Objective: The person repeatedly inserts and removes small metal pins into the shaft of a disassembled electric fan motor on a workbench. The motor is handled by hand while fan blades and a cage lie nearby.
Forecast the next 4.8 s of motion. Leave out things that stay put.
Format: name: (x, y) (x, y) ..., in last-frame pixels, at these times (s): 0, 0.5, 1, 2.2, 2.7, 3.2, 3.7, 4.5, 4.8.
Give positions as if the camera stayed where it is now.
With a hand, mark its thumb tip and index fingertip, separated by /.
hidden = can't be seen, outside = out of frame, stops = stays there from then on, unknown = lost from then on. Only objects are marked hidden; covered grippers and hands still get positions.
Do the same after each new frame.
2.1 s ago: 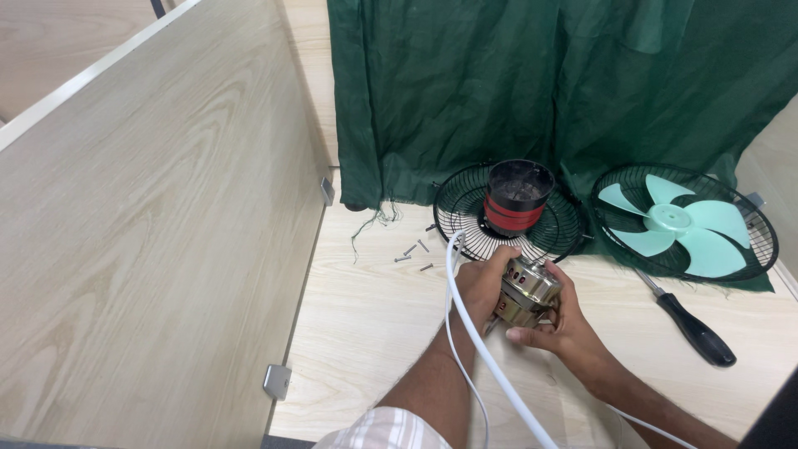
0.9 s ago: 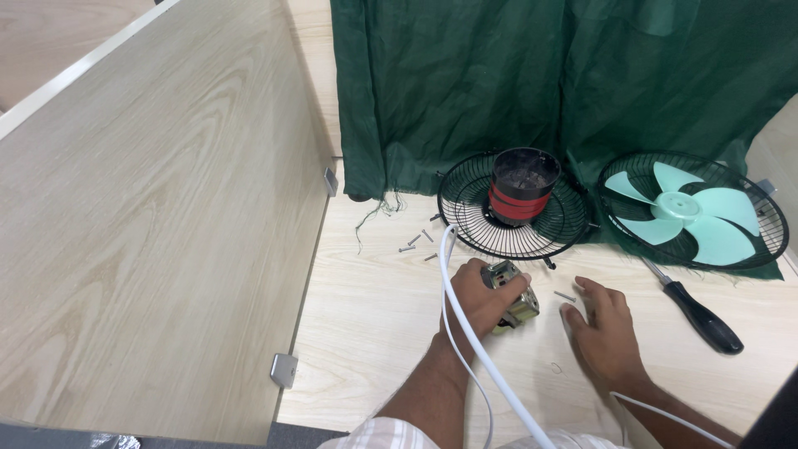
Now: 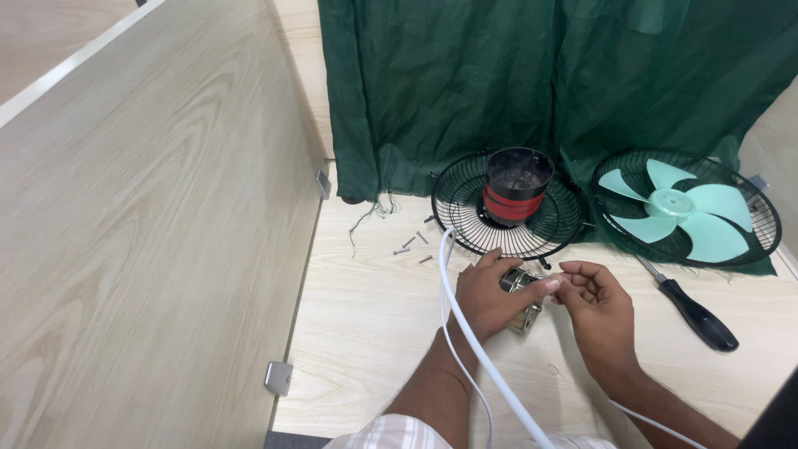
metal fan motor: (521, 299) (523, 293) (526, 293) (519, 288) (520, 289) (522, 286) (522, 282) (518, 287) (516, 294)
small metal pin: (401, 252) (401, 252) (401, 252) (401, 252) (401, 252) (401, 252) (401, 252) (433, 237) (513, 240)
left hand: (559, 291)/(518, 262) (559, 305)/(519, 264) (562, 303)/(509, 269) (532, 290)/(499, 259) (463, 263)/(454, 267) (416, 277)/(391, 266) (417, 256)/(396, 240) (427, 242)/(427, 240) (501, 237)/(501, 236)
right hand: (561, 283)/(563, 267) (547, 282)/(547, 268) (552, 279)/(550, 269) (538, 291)/(534, 257) (523, 306)/(541, 265) (517, 304)/(537, 262) (514, 300)/(535, 259) (533, 258)/(545, 228) (518, 246)/(514, 236)

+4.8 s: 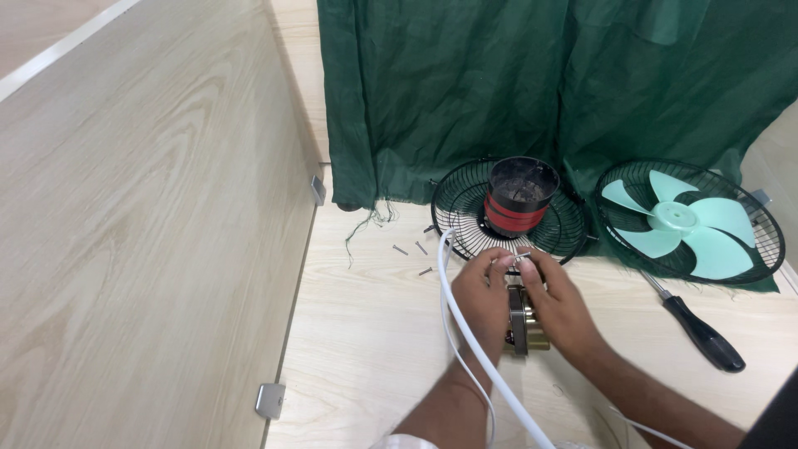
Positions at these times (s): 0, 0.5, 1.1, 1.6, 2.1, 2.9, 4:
small metal pin: (519, 257) (523, 259) (511, 262) (511, 263) (512, 262) (510, 261) (545, 243)
left hand: (506, 254)/(506, 251) (513, 251)/(515, 254) (491, 244)/(500, 266) (505, 249)/(508, 269) (506, 252)/(506, 274) (493, 241)/(501, 266) (485, 243)/(498, 265)
right hand: (524, 263)/(517, 251) (545, 253)/(531, 251) (525, 261)/(516, 268) (524, 265)/(517, 268) (523, 265)/(520, 265) (523, 263)/(519, 262) (552, 255)/(545, 253)

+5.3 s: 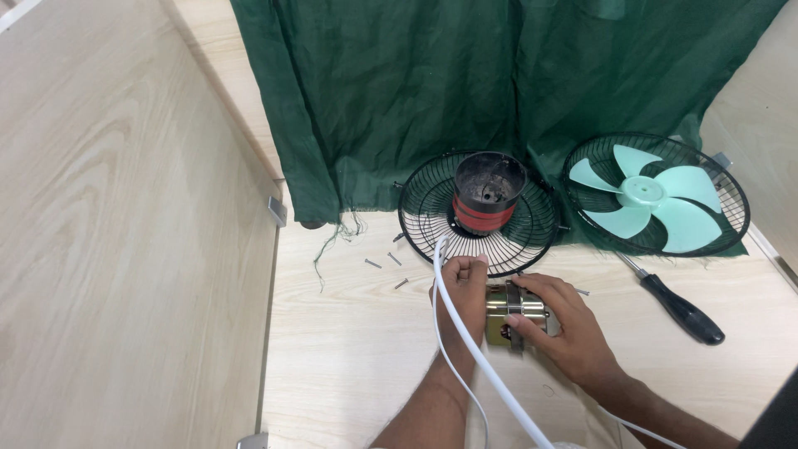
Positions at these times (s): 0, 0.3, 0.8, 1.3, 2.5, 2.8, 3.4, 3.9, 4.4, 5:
metal fan motor: (515, 314) (520, 322) (516, 325) (516, 328) (551, 327) (547, 328) (543, 334) stops
left hand: (483, 258)/(486, 272) (499, 280)/(503, 285) (513, 292)/(509, 287) (521, 294)/(518, 294) (554, 317)/(540, 315) (542, 318)/(538, 288) (549, 327)/(543, 294) (552, 322)/(541, 309) (544, 312)/(537, 304) (546, 317)/(544, 302)
right hand: (511, 322)/(517, 282) (533, 318)/(522, 290) (529, 313)/(530, 291) (531, 306)/(525, 291) (570, 302)/(573, 304) (566, 298)/(564, 299) (558, 298)/(557, 296) (558, 295)/(555, 293) (560, 298)/(555, 295) (566, 298)/(558, 294)

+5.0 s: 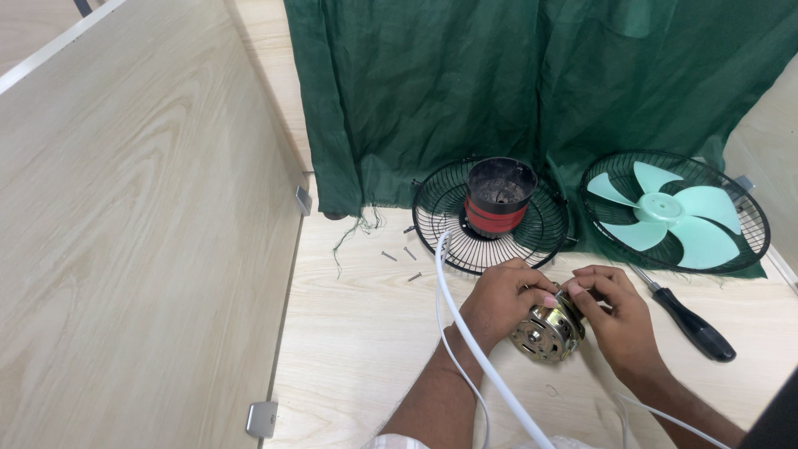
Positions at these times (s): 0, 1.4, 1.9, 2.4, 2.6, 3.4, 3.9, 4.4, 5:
metal fan motor: (549, 327) (544, 327) (547, 324) (548, 324) (544, 326) (542, 323) (547, 322) (555, 317) (567, 314)
left hand: (553, 303)/(552, 290) (546, 294)/(548, 287) (546, 296)/(544, 288) (545, 296)/(543, 290) (538, 294)/(534, 289) (532, 290)/(526, 276) (530, 292)/(524, 286) (529, 291)/(528, 287) (554, 283)/(549, 277)
right hand: (574, 290)/(566, 288) (562, 305)/(552, 285) (558, 312)/(566, 273) (553, 315)/(560, 289) (545, 318)/(545, 288) (539, 315)/(540, 286) (540, 312)/(546, 287) (546, 313)/(549, 280) (563, 306)/(566, 281)

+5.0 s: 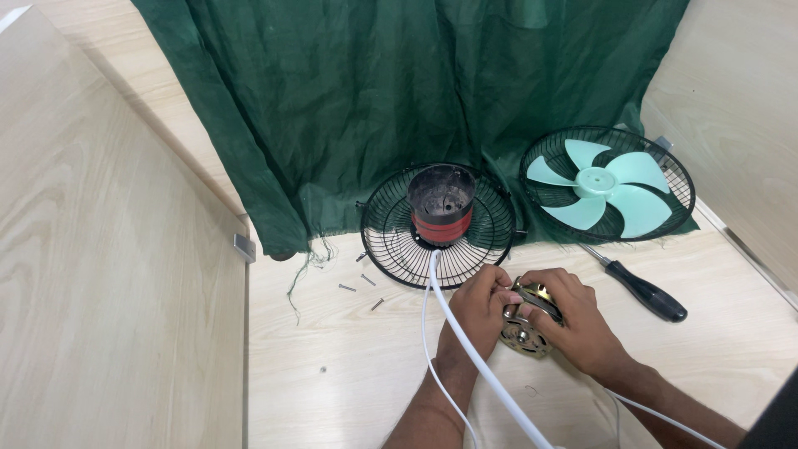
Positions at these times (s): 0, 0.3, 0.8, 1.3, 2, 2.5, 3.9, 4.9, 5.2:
metal fan motor: (530, 319) (527, 316) (504, 320) (498, 336) (500, 339) (493, 344) (492, 348) (488, 345) (495, 347)
left hand: (510, 292)/(505, 286) (504, 292)/(502, 291) (469, 305)/(474, 298) (461, 317)/(464, 313) (471, 335)/(482, 312) (466, 342)/(470, 322) (465, 351)/(453, 350) (461, 341)/(450, 350) (460, 349)/(450, 363)
right hand: (525, 311)/(523, 283) (522, 311)/(534, 267) (496, 320)/(498, 278) (488, 333)/(485, 300) (496, 336)/(498, 281) (485, 341)/(483, 293) (484, 353)/(471, 319) (482, 349)/(457, 316) (514, 334)/(521, 277)

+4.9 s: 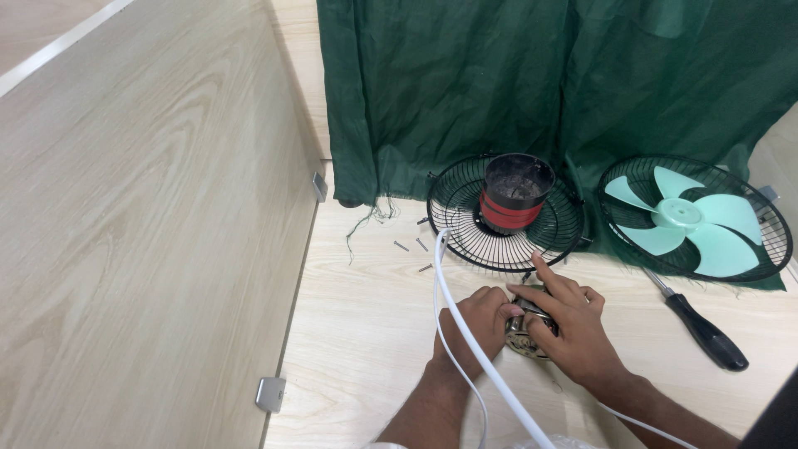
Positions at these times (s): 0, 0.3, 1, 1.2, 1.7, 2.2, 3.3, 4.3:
metal fan motor: (534, 323) (541, 326) (538, 323) (538, 323) (538, 323) (538, 323) (538, 323) (549, 330)
small metal pin: hidden hidden hidden hidden hidden (558, 278) (575, 290) (585, 348)
left hand: (515, 304)/(503, 310) (515, 307)/(501, 319) (482, 282)/(442, 244) (458, 270)/(450, 242) (422, 243)/(427, 220) (428, 213)/(432, 203) (431, 227)/(428, 227) (578, 384)/(559, 306)
right hand: (530, 321)/(513, 286) (566, 314)/(585, 269) (559, 304)/(561, 270) (561, 294)/(561, 268) (561, 286)/(562, 266) (571, 292)/(563, 282) (587, 294)/(590, 292) (603, 347)/(588, 338)

